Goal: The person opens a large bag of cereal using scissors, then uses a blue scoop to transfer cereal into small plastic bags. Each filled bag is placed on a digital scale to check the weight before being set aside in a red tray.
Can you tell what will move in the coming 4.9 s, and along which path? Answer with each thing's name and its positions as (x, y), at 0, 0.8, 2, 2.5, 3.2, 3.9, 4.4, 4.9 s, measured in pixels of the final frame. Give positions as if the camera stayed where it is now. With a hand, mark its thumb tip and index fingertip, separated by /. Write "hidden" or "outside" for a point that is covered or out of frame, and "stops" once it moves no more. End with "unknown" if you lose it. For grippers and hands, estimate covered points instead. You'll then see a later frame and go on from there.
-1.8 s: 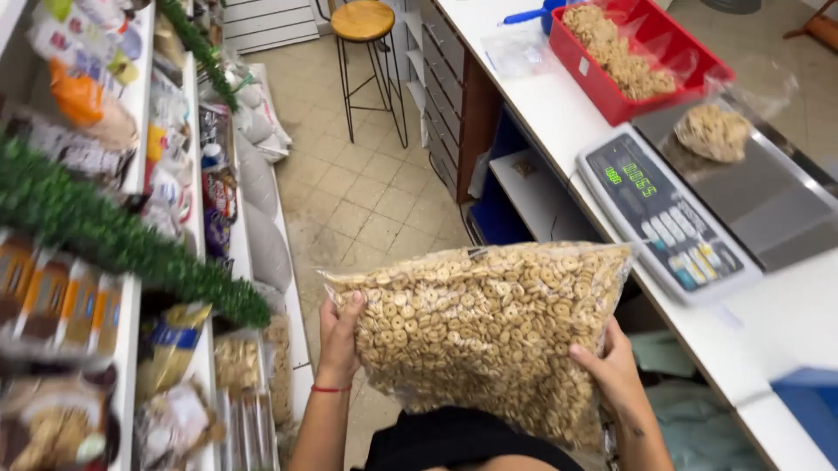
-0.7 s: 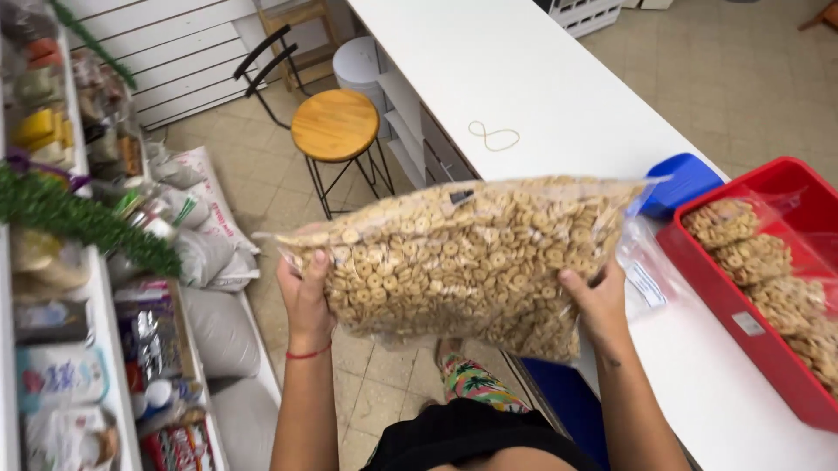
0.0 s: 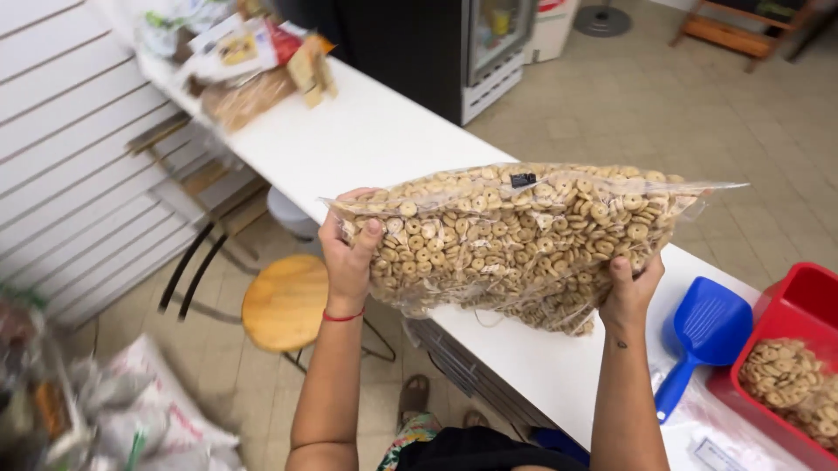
large clear bag of ring cereal: (508, 243) (494, 215) (517, 181) (532, 161) (483, 172) (484, 190) (509, 202) (458, 189)
left hand: (373, 218)/(369, 190) (385, 164)/(409, 154) (426, 219)/(427, 208) (376, 193)/(386, 197) (357, 172)/(364, 157) (394, 117)/(404, 127) (437, 123)/(431, 78) (646, 218)/(644, 202)
right hand: (619, 250)/(628, 219) (564, 218)/(606, 211) (583, 99)/(603, 120) (695, 80)/(693, 108) (550, 110)/(569, 134) (593, 186)/(618, 191) (633, 181)/(643, 195) (670, 212)/(664, 221)

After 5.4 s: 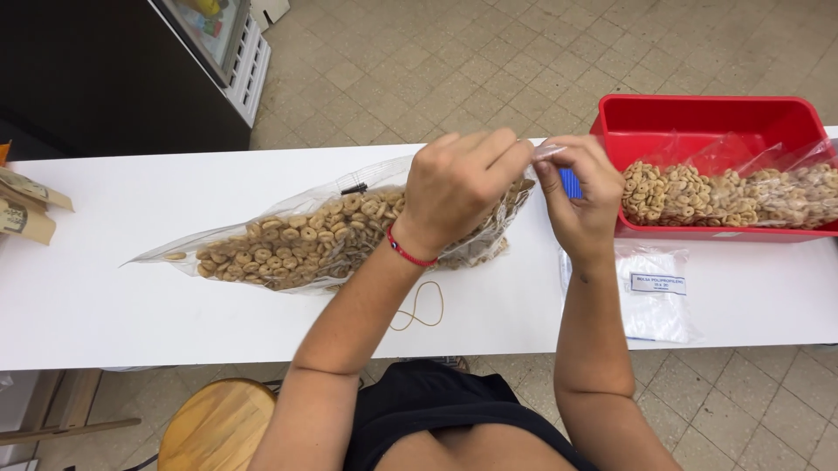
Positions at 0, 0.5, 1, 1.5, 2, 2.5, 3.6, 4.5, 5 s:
large clear bag of ring cereal: (343, 233) (401, 231) (388, 239) (384, 237) (398, 224) (406, 206) (362, 250) (374, 283) (374, 283)
left hand: (521, 149)/(526, 154) (390, 185)/(348, 182) (350, 217)/(327, 204) (215, 267)/(117, 221) (252, 260)/(261, 234) (240, 227)/(256, 183) (219, 337)/(248, 311) (402, 448)/(415, 443) (417, 462)/(418, 456)
right hand: (538, 154)/(537, 156) (520, 152)/(523, 157) (497, 167)/(500, 168) (523, 215)/(525, 170) (463, 244)/(485, 208) (475, 218)/(492, 186) (469, 303)/(488, 260) (441, 455)/(443, 441) (427, 458)/(430, 451)

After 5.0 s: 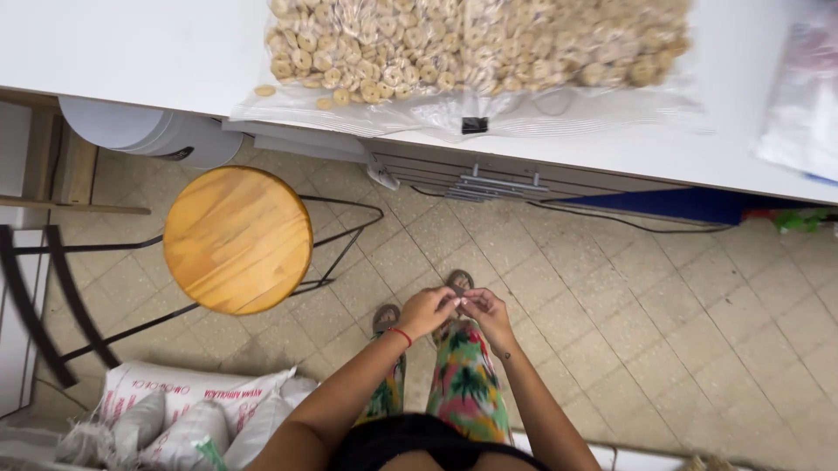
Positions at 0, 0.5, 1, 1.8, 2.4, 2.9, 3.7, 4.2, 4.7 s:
green-handled scissors: hidden hidden hidden (451, 215) (449, 207) (464, 241) (469, 242) (468, 267) (468, 326)
gray drawer with metal handle: (471, 199) (471, 199) (451, 192) (452, 229) (451, 231) (456, 219) (464, 187) stops
left hand: (455, 301)/(454, 296) (445, 224)/(443, 218) (448, 206)/(447, 194) (456, 259)/(453, 258) (451, 259)/(446, 257) (454, 238)/(450, 236) (445, 227)/(448, 224) unknown
right hand: (461, 299)/(464, 292) (457, 222)/(460, 211) (456, 210)/(457, 192) (454, 247)/(452, 248) (457, 216)/(457, 210) (471, 248)/(467, 245) (478, 246)/(469, 243) (472, 271)/(462, 265) (467, 323)/(465, 310)

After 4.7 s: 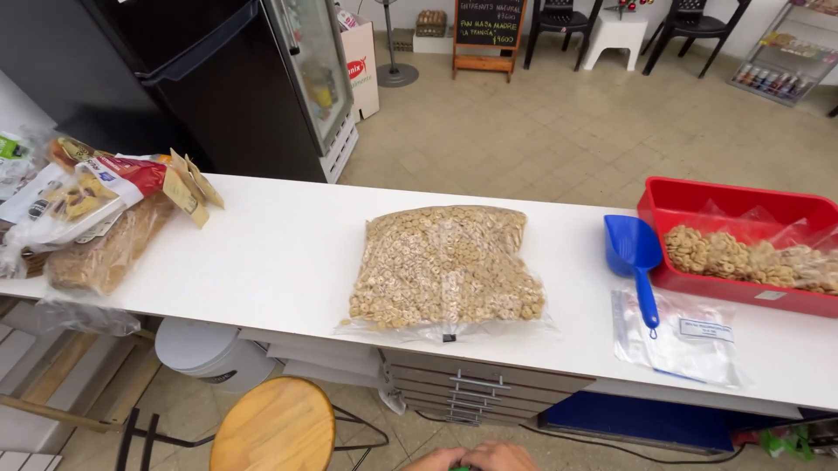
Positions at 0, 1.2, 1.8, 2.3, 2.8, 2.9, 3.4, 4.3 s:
large clear bag of ring cereal: (445, 268) (460, 224) (458, 239) (452, 203) (462, 186) (462, 175) (470, 164) (462, 171)
green-handled scissors: (462, 467) (551, 339) (522, 339) (559, 242) (602, 142) (619, 178) (616, 168) (569, 165)
left hand: (468, 452)/(474, 452) (500, 339)/(496, 312) (482, 319)/(479, 317) (451, 247)/(438, 251) (470, 161)/(439, 164) (468, 163)/(439, 167) (465, 158)/(438, 164) (465, 154)/(439, 162)
right hand: (463, 470)/(462, 464) (541, 357)/(553, 341) (534, 336)/(523, 316) (539, 227)/(552, 219) (574, 172)/(584, 144) (602, 202)/(607, 164) (623, 193)/(617, 167) (588, 175)/(579, 159)

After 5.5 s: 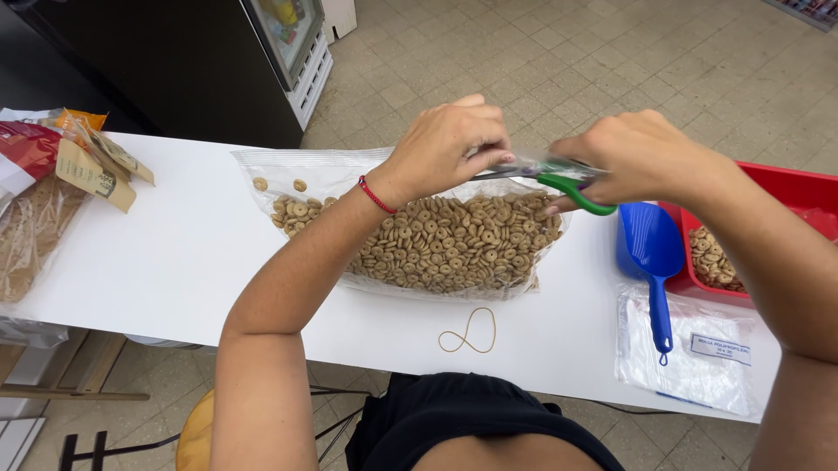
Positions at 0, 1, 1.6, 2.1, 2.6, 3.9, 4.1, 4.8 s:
green-handled scissors: (547, 175) (491, 175) (507, 178) (508, 176) (487, 176) (387, 187) (377, 189) (348, 190)
clear plastic strip with black mark: hidden hidden hidden hidden hidden (442, 178) (503, 203) (463, 198)
left hand: (513, 156)/(499, 158) (445, 159)/(436, 158) (471, 166)/(444, 161) (445, 160)/(425, 160) (443, 159)/(439, 153) (403, 161)/(398, 166) (374, 174)/(366, 153) (332, 167)/(322, 176)
right hand: (548, 215)/(582, 184) (496, 213)/(515, 177) (535, 193)/(555, 184) (515, 207)/(536, 180) (502, 204)/(497, 170) (390, 223)/(427, 179) (378, 223)/(402, 182) (354, 220)/(368, 180)

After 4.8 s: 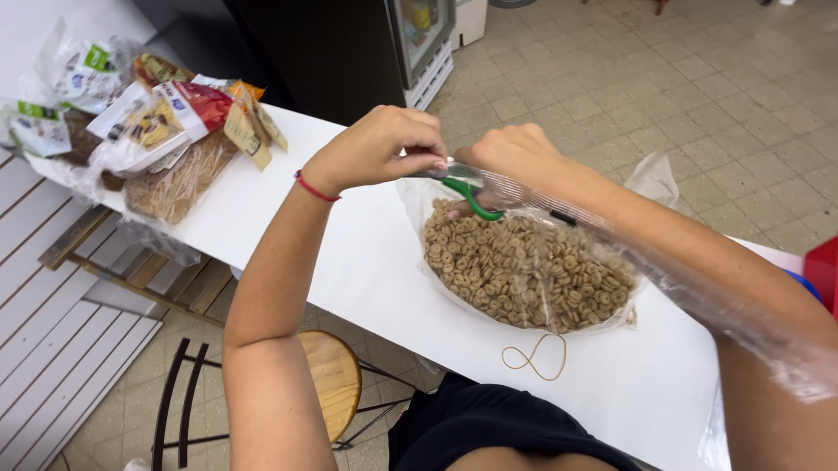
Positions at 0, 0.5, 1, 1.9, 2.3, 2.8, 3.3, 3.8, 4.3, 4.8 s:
large clear bag of ring cereal: (526, 262) (530, 263) (529, 256) (529, 256) (523, 263) (531, 263) (527, 268) (524, 267) (574, 253) (585, 252)
green-handled scissors: (456, 186) (446, 185) (588, 158) (659, 183) (628, 291) (353, 284) (376, 267) stops
clear plastic strip with black mark: (563, 217) (567, 211) (311, 87) (391, 211) stops
left hand: (448, 162)/(437, 169) (446, 161)/(441, 169) (318, 152)/(327, 162) (378, 229)/(371, 219) (419, 228)/(451, 226) (415, 248)/(441, 231) (418, 248)/(436, 237) (446, 214)/(473, 218) (486, 248)/(499, 230) (579, 248)/(564, 239)
right hand: (453, 215)/(474, 181) (447, 215)/(469, 180) (573, 186)/(564, 162) (643, 223)/(621, 183) (588, 336)/(591, 289) (373, 311)/(359, 284) (425, 375)/(413, 369) (598, 336)/(566, 326) (691, 306)/(683, 280) (598, 329)/(609, 294)

